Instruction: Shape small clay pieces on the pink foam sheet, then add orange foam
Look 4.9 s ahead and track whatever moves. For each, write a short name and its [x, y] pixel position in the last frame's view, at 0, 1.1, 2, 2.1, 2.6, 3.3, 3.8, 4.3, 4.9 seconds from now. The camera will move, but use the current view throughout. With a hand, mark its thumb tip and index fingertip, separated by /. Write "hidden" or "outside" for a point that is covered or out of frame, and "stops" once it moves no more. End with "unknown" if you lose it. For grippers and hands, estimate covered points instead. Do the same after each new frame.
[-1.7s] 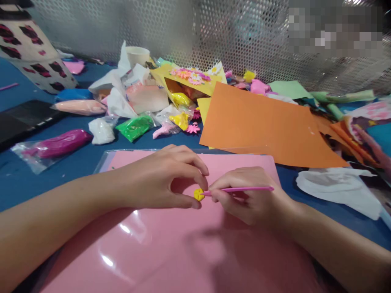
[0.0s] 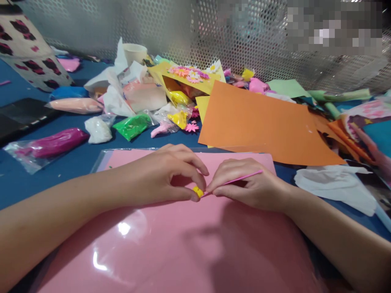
small yellow clay piece: [198, 192] [204, 177] [203, 171] [204, 170] [206, 170] [209, 169] [196, 169] [196, 166] [199, 168]
pink plastic clay knife: [233, 181] hidden [231, 169] stops
left hand: [196, 194]/[202, 195] [207, 174]/[202, 183] [204, 170]/[208, 174] [205, 171]/[208, 175] [207, 175]/[206, 179] [212, 171]/[215, 168] [208, 176]/[196, 170] [207, 173]/[206, 179] [206, 171]/[208, 183]
right hand: [213, 190]/[208, 198] [206, 184]/[205, 177] [219, 161]/[217, 175] [219, 162]/[216, 177] [218, 170]/[202, 162] [210, 179]/[212, 170] [219, 171]/[210, 166] [222, 168]/[214, 168] [207, 182]/[206, 170]

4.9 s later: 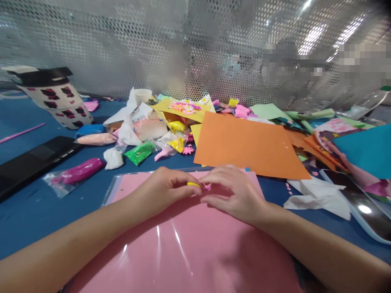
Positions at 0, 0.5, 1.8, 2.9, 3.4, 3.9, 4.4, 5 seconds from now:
small yellow clay piece: [194, 185] [203, 183] [210, 187] [203, 181] [209, 184] [204, 183] [204, 185] [210, 184]
left hand: [199, 187]/[201, 197] [201, 184]/[205, 183] [201, 194]/[206, 188] [202, 182]/[201, 173] [208, 186]/[202, 184] [208, 186]/[202, 179] [208, 188]/[202, 181] [205, 189]/[205, 183]
right hand: [200, 196]/[199, 186] [204, 188]/[203, 181] [202, 193]/[200, 189] [209, 182]/[208, 179] [207, 186]/[207, 177] [209, 183]/[209, 182] [207, 186]/[207, 182] [207, 186]/[205, 180]

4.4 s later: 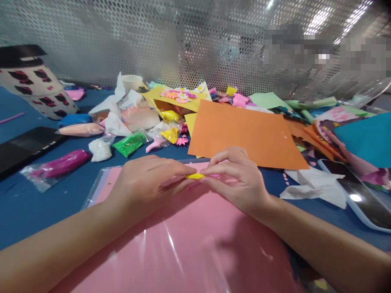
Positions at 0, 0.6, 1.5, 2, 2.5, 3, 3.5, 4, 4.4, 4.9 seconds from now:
left hand: [198, 180]/[194, 173] [196, 181]/[196, 175] [198, 178]/[191, 174] [199, 179]/[194, 168] [198, 178]/[193, 173] [204, 192]/[202, 170] [196, 181]/[199, 193] [195, 180]/[197, 171] [195, 179]/[195, 172] [197, 177]/[195, 172]
right hand: [199, 177]/[199, 173] [199, 178]/[197, 171] [196, 182]/[197, 168] [201, 174]/[200, 175] [200, 175]/[200, 170] [200, 177]/[198, 175] [198, 182]/[194, 180] [197, 180]/[197, 176] [198, 178]/[199, 174] [198, 179]/[202, 176]

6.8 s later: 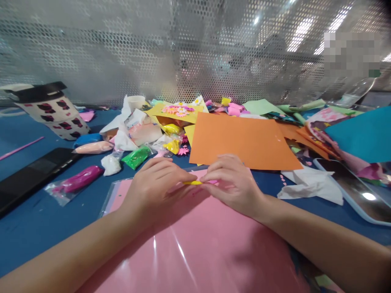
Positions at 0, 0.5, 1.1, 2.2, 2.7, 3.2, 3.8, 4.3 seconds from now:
small yellow clay piece: [194, 183] [199, 185] [198, 183] [196, 177] [200, 180] [201, 179] [199, 179] [197, 175]
left hand: [199, 183]/[195, 180] [198, 187]/[195, 183] [199, 191]/[198, 174] [194, 177]/[198, 178] [197, 182]/[199, 185] [197, 183]/[200, 184] [195, 182]/[198, 176] [188, 177]/[193, 173]
right hand: [201, 185]/[200, 182] [202, 185]/[199, 183] [202, 183]/[198, 180] [199, 186]/[197, 174] [198, 185]/[195, 175] [200, 181]/[197, 181] [201, 183]/[197, 176] [203, 179]/[201, 167]

